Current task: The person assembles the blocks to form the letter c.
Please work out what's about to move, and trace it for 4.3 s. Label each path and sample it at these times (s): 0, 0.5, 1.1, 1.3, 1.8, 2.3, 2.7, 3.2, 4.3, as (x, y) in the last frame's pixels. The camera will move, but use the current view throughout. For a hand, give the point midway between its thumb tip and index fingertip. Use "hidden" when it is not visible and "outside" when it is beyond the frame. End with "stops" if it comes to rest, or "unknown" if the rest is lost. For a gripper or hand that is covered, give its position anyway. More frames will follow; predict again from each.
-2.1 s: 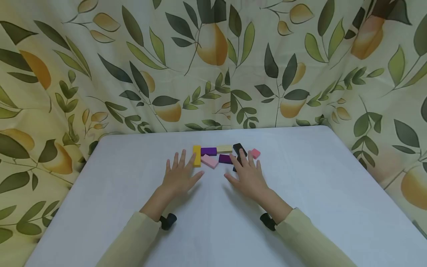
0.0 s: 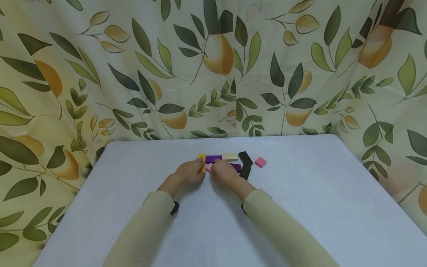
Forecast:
long yellow block: (202, 163) (201, 168) (202, 176) (202, 176) (202, 186) (203, 196) (204, 200) stops
light pink rectangular block: (210, 168) (210, 172) (210, 179) (210, 181) (212, 187) (215, 194) (217, 195) (217, 196) (215, 188)
left hand: (213, 166) (212, 173) (210, 185) (211, 186) (213, 194) (215, 202) (215, 207) stops
right hand: (220, 171) (219, 175) (219, 181) (219, 183) (221, 190) (224, 197) (225, 199) (226, 199) (221, 187)

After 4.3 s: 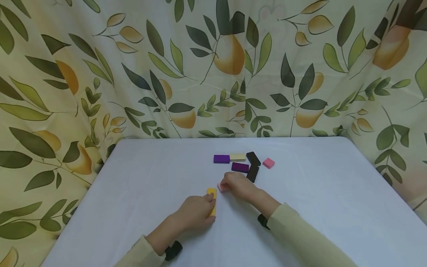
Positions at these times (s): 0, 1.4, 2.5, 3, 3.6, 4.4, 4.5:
right hand: (228, 186) (223, 183) (222, 182) (223, 182) (230, 173) (261, 170) (262, 170)

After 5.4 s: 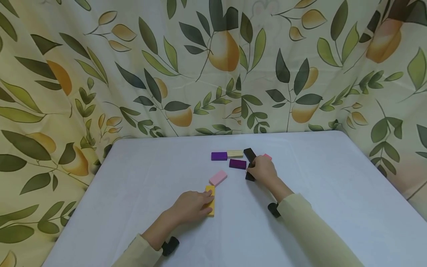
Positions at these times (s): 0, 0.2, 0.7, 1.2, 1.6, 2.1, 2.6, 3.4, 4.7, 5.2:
black rectangular block: (251, 173) (251, 174) (250, 184) (243, 197) (237, 207) (228, 219) (221, 228) (215, 232) stops
right hand: (257, 169) (258, 170) (254, 180) (246, 192) (240, 202) (232, 215) (225, 223) (219, 228) stops

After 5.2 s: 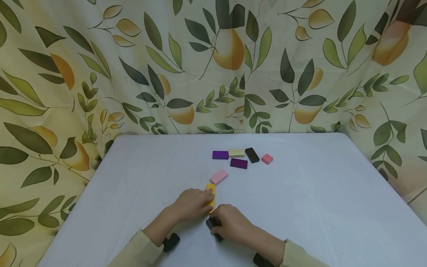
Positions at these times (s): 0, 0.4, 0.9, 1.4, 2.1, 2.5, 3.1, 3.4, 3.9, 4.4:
left hand: (221, 202) (221, 202) (221, 202) (221, 203) (219, 202) (219, 202) (219, 200) (220, 199) (222, 186) (224, 178)
right hand: (218, 225) (218, 225) (218, 224) (218, 224) (218, 224) (218, 223) (219, 223) (219, 221) (224, 203) (231, 185)

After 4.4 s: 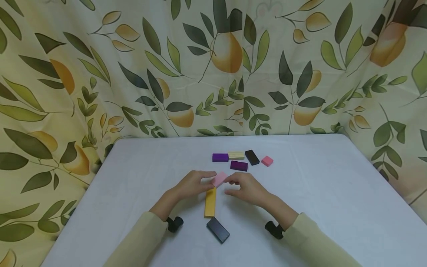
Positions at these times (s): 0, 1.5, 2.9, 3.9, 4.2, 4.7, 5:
dark purple rectangular block: (239, 165) (236, 165) (236, 167) (235, 173) stops
right hand: (231, 188) (243, 166) (244, 168) (243, 174) stops

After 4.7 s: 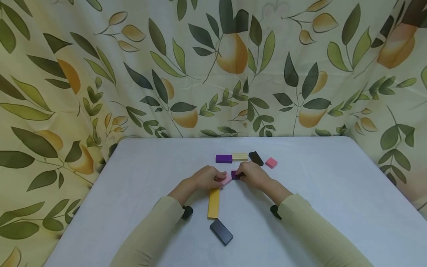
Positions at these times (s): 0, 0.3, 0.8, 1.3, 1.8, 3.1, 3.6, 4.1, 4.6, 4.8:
black rectangular block: (256, 159) (256, 159) (256, 159) (256, 159) (256, 159) (254, 157) (254, 157) (256, 161) (262, 172) (263, 175)
left hand: (233, 180) (233, 180) (234, 180) (234, 180) (233, 179) (237, 232) (237, 234) stops
right hand: (245, 176) (245, 176) (245, 175) (244, 175) (246, 174) (262, 160) (263, 163) (265, 168) (271, 180) (272, 182)

